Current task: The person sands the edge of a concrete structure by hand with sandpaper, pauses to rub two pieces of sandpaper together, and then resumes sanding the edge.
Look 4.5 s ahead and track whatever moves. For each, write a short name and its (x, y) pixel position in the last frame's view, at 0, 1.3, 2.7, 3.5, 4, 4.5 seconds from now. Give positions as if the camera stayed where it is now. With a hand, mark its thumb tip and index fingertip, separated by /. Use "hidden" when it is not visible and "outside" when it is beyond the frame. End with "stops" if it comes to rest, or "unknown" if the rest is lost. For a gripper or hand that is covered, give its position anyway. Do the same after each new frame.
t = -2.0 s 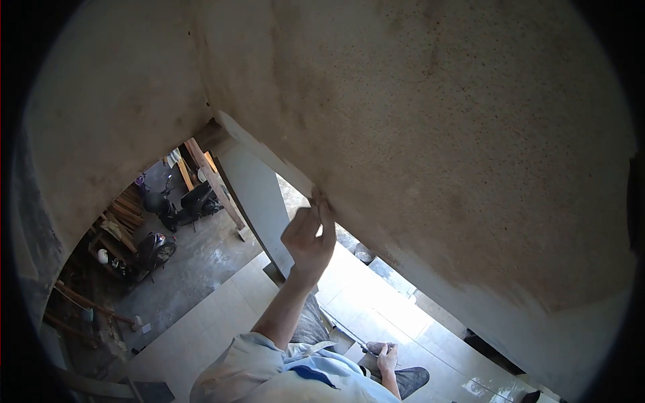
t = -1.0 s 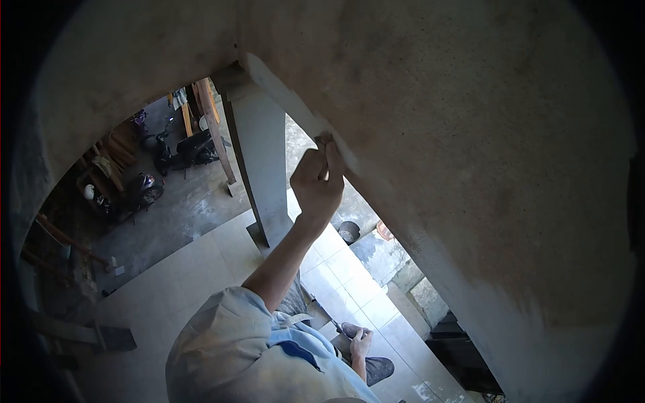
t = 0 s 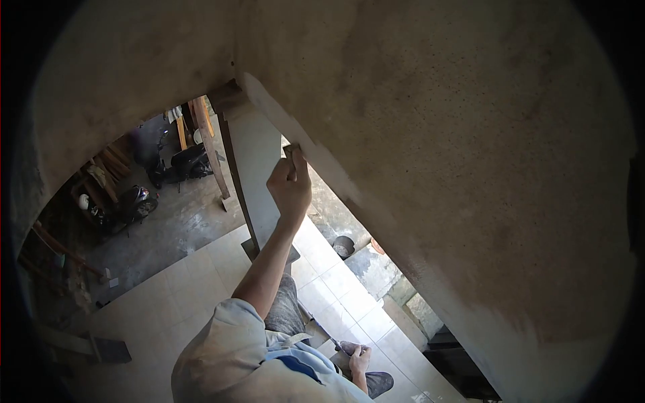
small folded piece of sandpaper: (291, 151) (296, 163) (325, 178) (342, 202) (334, 188) (357, 216)
left hand: (298, 153)/(296, 178) (303, 167)/(309, 183) (325, 172)/(333, 186) (340, 191)/(350, 191) (336, 180)/(346, 184) (353, 199)/(362, 212)

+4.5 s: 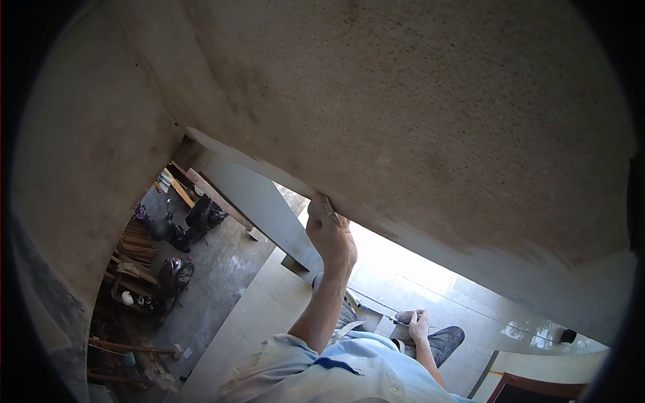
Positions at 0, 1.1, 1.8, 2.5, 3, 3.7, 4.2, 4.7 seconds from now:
small folded piece of sandpaper: (321, 205) (311, 196) (301, 195) (307, 198) (283, 183) (285, 184) (289, 185) (269, 175)
left hand: (308, 192)/(325, 198) (303, 187)/(314, 193) (296, 189)/(314, 208) (303, 191)/(315, 210) (282, 177)/(296, 191) (277, 178)/(296, 200) (279, 182)/(297, 204) (263, 175)/(281, 192)

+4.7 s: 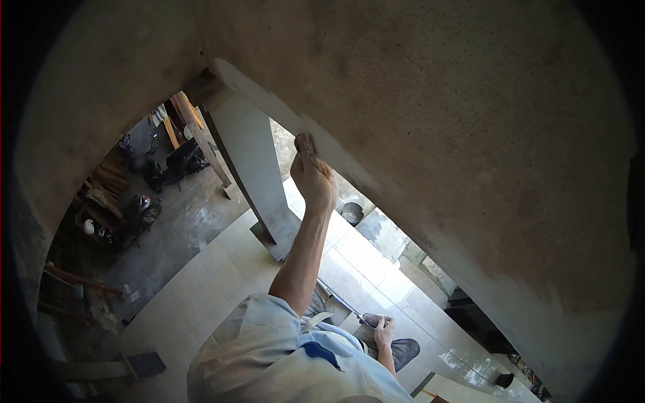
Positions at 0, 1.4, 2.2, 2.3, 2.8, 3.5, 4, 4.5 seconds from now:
small folded piece of sandpaper: (304, 142) (329, 163) (360, 190) (375, 207) (355, 185) (364, 191) (374, 202) (344, 174)
left hand: (297, 140)/(313, 165) (324, 158)/(334, 191) (354, 179)/(365, 209) (369, 197)/(374, 225) (351, 184)/(360, 210) (359, 186)/(372, 214) (373, 192)/(380, 219) (340, 170)/(344, 200)

